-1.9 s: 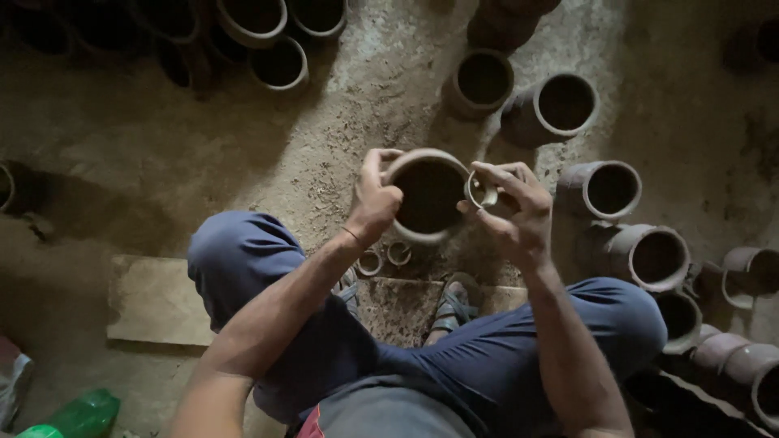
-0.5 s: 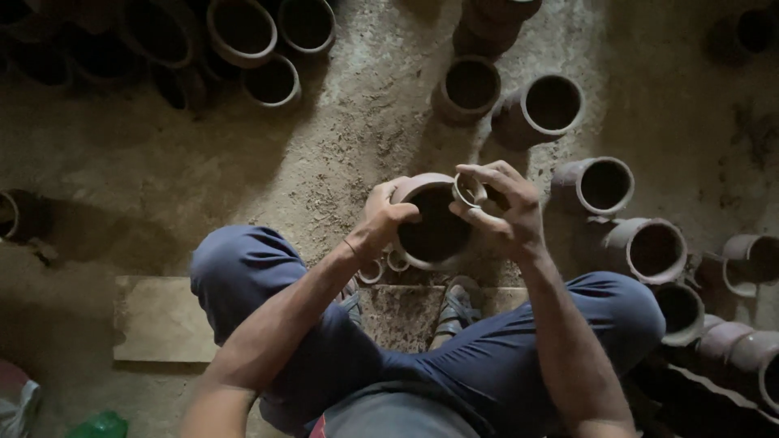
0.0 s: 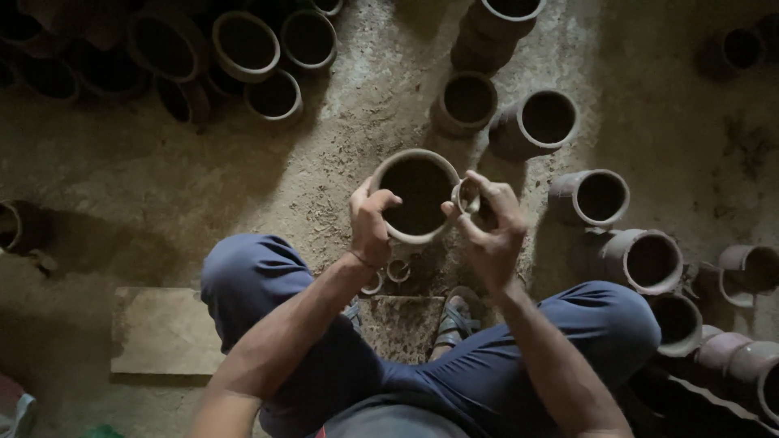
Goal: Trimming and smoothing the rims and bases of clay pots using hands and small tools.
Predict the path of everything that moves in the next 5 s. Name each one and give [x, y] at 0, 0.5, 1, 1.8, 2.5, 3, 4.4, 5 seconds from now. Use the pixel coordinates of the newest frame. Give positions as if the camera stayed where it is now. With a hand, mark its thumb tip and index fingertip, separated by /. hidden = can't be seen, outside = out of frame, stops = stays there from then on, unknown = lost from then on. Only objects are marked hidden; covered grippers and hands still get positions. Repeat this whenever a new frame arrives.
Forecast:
small clay pot: [415, 196] [430, 187] [441, 245] [402, 194] [473, 210] [423, 225] [419, 243] [422, 244]
ring-shaped scraping tool: [470, 197] [499, 179] [459, 199] [457, 217] [498, 166] [476, 194] [444, 226] [450, 232]
left hand: [393, 197]/[404, 177] [408, 200]/[400, 187] [427, 243]/[431, 217] [382, 203]/[386, 185] [464, 256]/[423, 168] [426, 220]/[418, 216] [429, 222]/[420, 227] [421, 216]/[417, 237]
right hand: [450, 206]/[470, 174] [485, 194]/[492, 169] [452, 213]/[452, 176] [432, 224]/[454, 196] [519, 171]/[473, 165] [480, 191]/[463, 194] [423, 233]/[444, 202] [425, 237]/[451, 206]

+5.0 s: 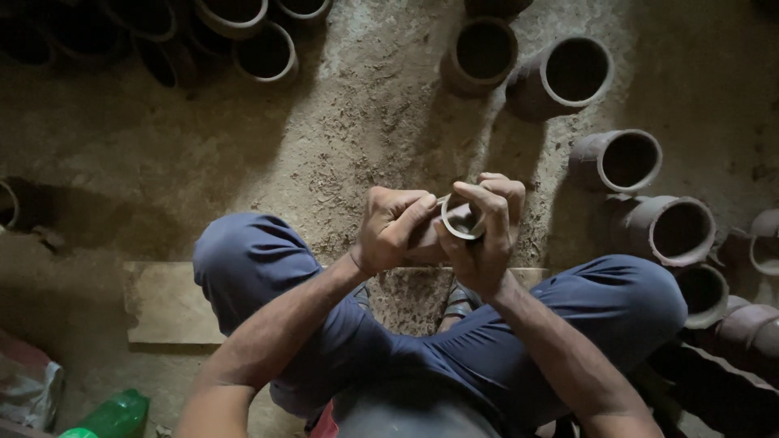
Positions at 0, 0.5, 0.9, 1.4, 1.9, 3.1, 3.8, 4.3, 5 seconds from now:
small clay pot: [432, 229] [430, 229] [440, 217] [441, 215] [438, 220] [443, 198] [452, 214] [435, 220] [432, 226]
ring-shaped scraping tool: [463, 215] [459, 219] [477, 262] [481, 248] [468, 222] [488, 207] [495, 169] [449, 217] [446, 217]
left hand: [431, 199]/[427, 220] [435, 204]/[432, 216] [420, 186]/[422, 210] [414, 178]/[422, 208] [418, 181]/[439, 204] [398, 178]/[414, 203] [424, 183]/[420, 216] [429, 185]/[448, 202] [437, 202]/[449, 218]
right hand: [436, 221]/[464, 187] [435, 232]/[454, 196] [445, 256]/[469, 224] [446, 249]/[473, 216] [435, 226]/[463, 195] [479, 182]/[475, 181] [517, 158]/[492, 155] [419, 236]/[446, 191] [424, 240]/[437, 196]

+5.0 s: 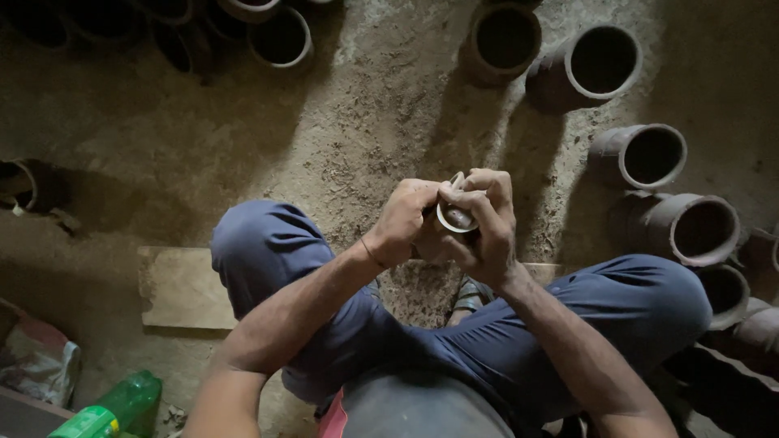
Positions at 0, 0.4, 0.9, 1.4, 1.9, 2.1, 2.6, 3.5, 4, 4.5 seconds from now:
ring-shaped scraping tool: [458, 213] [463, 211] [458, 213] [462, 207] [494, 214] [467, 219] [489, 232] [450, 223] stops
left hand: [449, 197]/[460, 213] [445, 185]/[460, 206] [447, 183]/[458, 210] [444, 181]/[466, 203] stops
right hand: [435, 236]/[449, 191] [452, 234]/[462, 182] [449, 238]/[455, 191] [451, 233]/[459, 180] [475, 230]/[483, 184] [455, 234]/[463, 190] [474, 243]/[474, 204] [426, 235]/[448, 199] [428, 235]/[438, 194] [429, 242]/[442, 199]

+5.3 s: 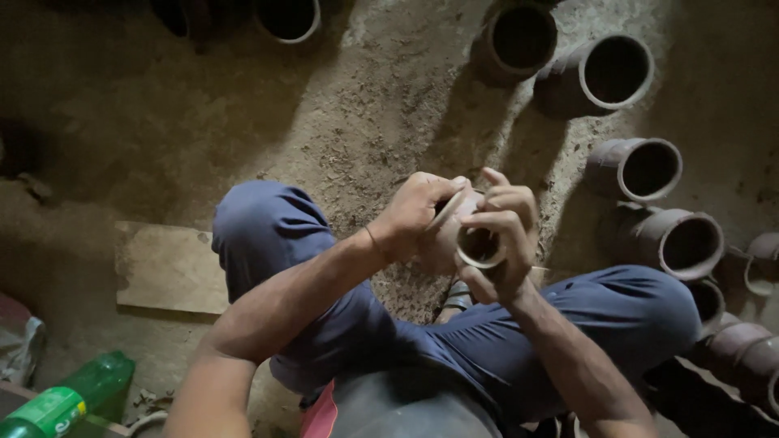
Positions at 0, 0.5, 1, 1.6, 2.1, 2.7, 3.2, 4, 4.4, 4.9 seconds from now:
small clay pot: [450, 229] [454, 230] [453, 231] [449, 233] [469, 221] [479, 206] [471, 218] [464, 219] [465, 216] [470, 204]
ring-shaped scraping tool: [481, 243] [457, 242] [454, 243] [472, 237] [502, 174] [535, 174] [495, 204] [494, 207] [492, 206] [505, 248]
left hand: [465, 182]/[470, 215] [467, 178]/[467, 212] [467, 181]/[468, 213] [463, 186]/[467, 216] [480, 206]/[481, 220] [461, 175]/[453, 204] [470, 178]/[464, 205] [470, 181]/[472, 202] [470, 179]/[475, 201] [456, 161]/[449, 194]
right hand: [457, 257]/[468, 217] [426, 250]/[442, 218] [429, 250]/[439, 220] [454, 251]/[458, 214] [509, 176]/[488, 169] [535, 181]/[535, 158] [471, 215]/[504, 176] [471, 222]/[498, 184] [468, 223]/[494, 180] [477, 254]/[504, 214]

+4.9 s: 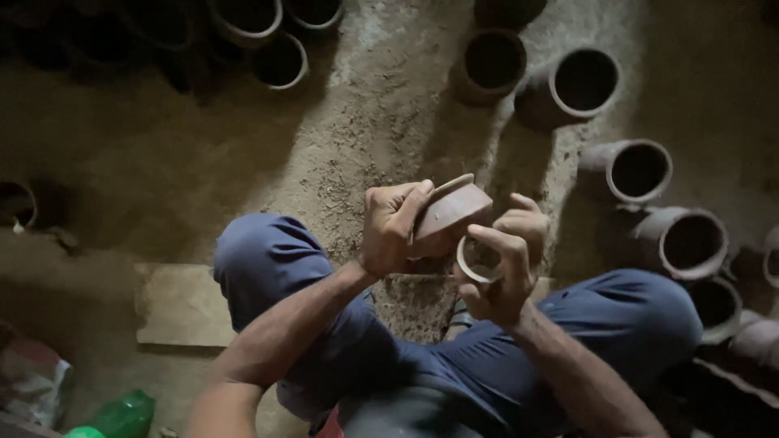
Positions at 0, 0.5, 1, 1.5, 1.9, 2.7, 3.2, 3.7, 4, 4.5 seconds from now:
small clay pot: [446, 219] [449, 228] [443, 228] [445, 223] [439, 206] [447, 226] [456, 207] [454, 216] [455, 218] [446, 212]
ring-shaped scraping tool: [481, 257] [481, 259] [473, 234] [468, 243] [499, 247] [465, 245] [468, 203] [470, 175] [476, 173] [488, 181]
left hand: [426, 181]/[426, 211] [432, 189]/[437, 220] [430, 184]/[439, 211] [420, 181]/[444, 196] [398, 160]/[426, 188] [462, 214]/[441, 197] [450, 224]/[443, 218] [464, 236]/[458, 242] [469, 253]/[460, 252] [438, 209]/[445, 198]
right hand: [456, 266]/[475, 225] [454, 271]/[476, 227] [445, 237]/[473, 205] [441, 241]/[468, 216] [480, 235]/[488, 227] [445, 264]/[459, 222] [482, 187]/[465, 182] [481, 192]/[462, 175] [486, 180]/[469, 169] [493, 175]/[481, 176]

